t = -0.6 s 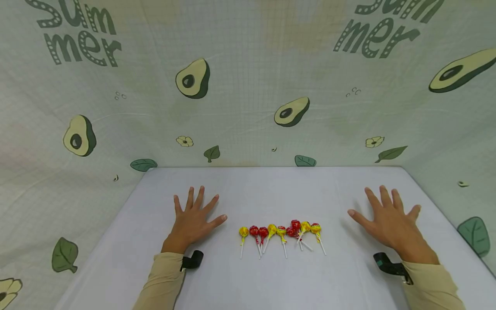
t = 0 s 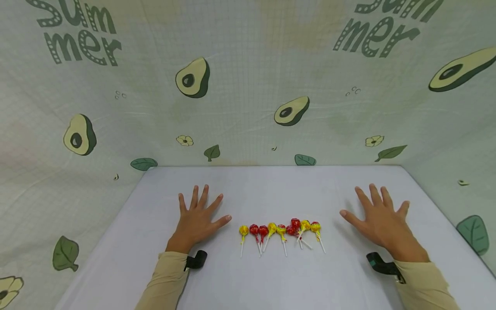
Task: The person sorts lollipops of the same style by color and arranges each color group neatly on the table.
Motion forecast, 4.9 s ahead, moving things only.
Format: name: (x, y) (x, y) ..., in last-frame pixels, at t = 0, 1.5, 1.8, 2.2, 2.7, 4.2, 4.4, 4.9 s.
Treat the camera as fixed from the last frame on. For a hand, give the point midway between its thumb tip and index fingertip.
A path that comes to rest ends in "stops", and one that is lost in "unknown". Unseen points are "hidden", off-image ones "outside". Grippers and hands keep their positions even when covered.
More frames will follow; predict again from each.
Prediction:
yellow lollipop: (318, 233) (318, 233) (317, 233) (318, 234) (318, 233) (322, 224) (322, 223) (324, 219)
left hand: (225, 209) (238, 226) (243, 229) (247, 231) stops
right hand: (355, 203) (318, 223) (319, 226) (319, 230) (319, 231) (324, 219) (324, 219) (324, 213)

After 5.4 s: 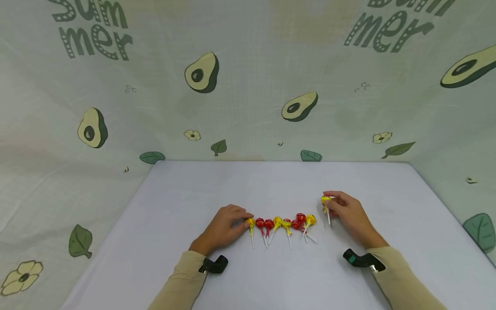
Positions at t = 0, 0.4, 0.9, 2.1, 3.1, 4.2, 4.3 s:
yellow lollipop: (326, 206) (320, 203) (316, 197) (306, 189) (297, 184) (291, 177) (290, 176)
right hand: (328, 199) (324, 196) (319, 192) (308, 184) (301, 179) (294, 173) (293, 172)

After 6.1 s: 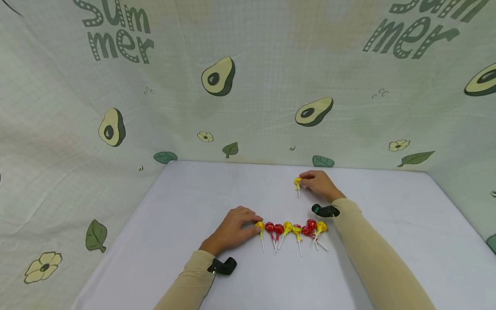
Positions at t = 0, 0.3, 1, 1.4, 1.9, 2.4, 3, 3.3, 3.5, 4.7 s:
yellow lollipop: (261, 232) (261, 231) (261, 232) (261, 231) (261, 230) (261, 229) (260, 229) (260, 229) (260, 229) (264, 210)
left hand: (263, 228) (262, 229) (262, 228) (261, 227) (261, 227) (261, 226) (260, 226) (260, 225) (260, 225) (263, 206)
right hand: (303, 181) (308, 183) (323, 198) (329, 207) (333, 220) (327, 226) stops

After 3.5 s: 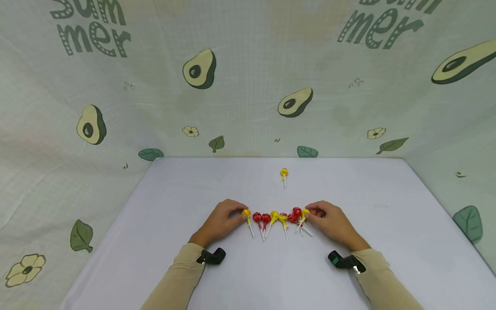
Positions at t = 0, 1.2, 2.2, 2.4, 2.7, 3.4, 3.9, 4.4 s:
yellow lollipop: (248, 219) (251, 201) (262, 189) (263, 187) (264, 182) (264, 179) stops
left hand: (248, 215) (250, 197) (261, 186) (263, 184) (263, 179) (264, 175) (266, 175) (269, 173)

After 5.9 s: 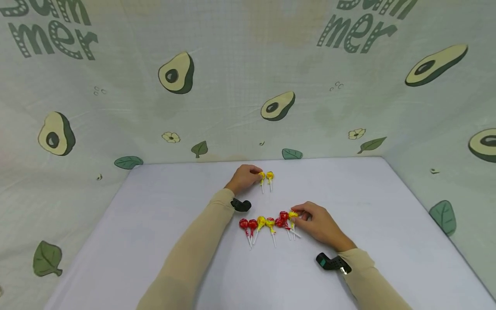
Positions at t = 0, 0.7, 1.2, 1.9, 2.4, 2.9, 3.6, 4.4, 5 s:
left hand: (264, 176) (264, 176) (265, 176) (264, 176) (259, 179) (253, 194) (245, 215) (245, 224) (247, 224)

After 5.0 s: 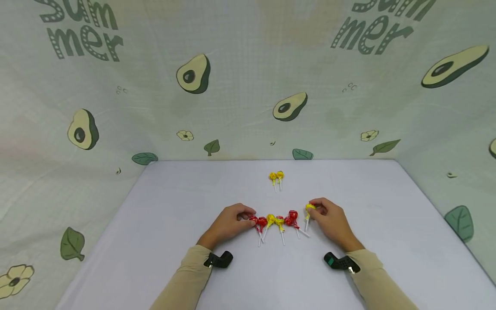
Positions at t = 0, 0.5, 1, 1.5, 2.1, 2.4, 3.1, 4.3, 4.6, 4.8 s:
yellow lollipop: (308, 214) (308, 214) (308, 214) (308, 212) (308, 203) (305, 199) (303, 186) (293, 182) stops
right hand: (312, 209) (312, 209) (311, 209) (312, 208) (312, 199) (308, 195) (305, 180) (295, 175) stops

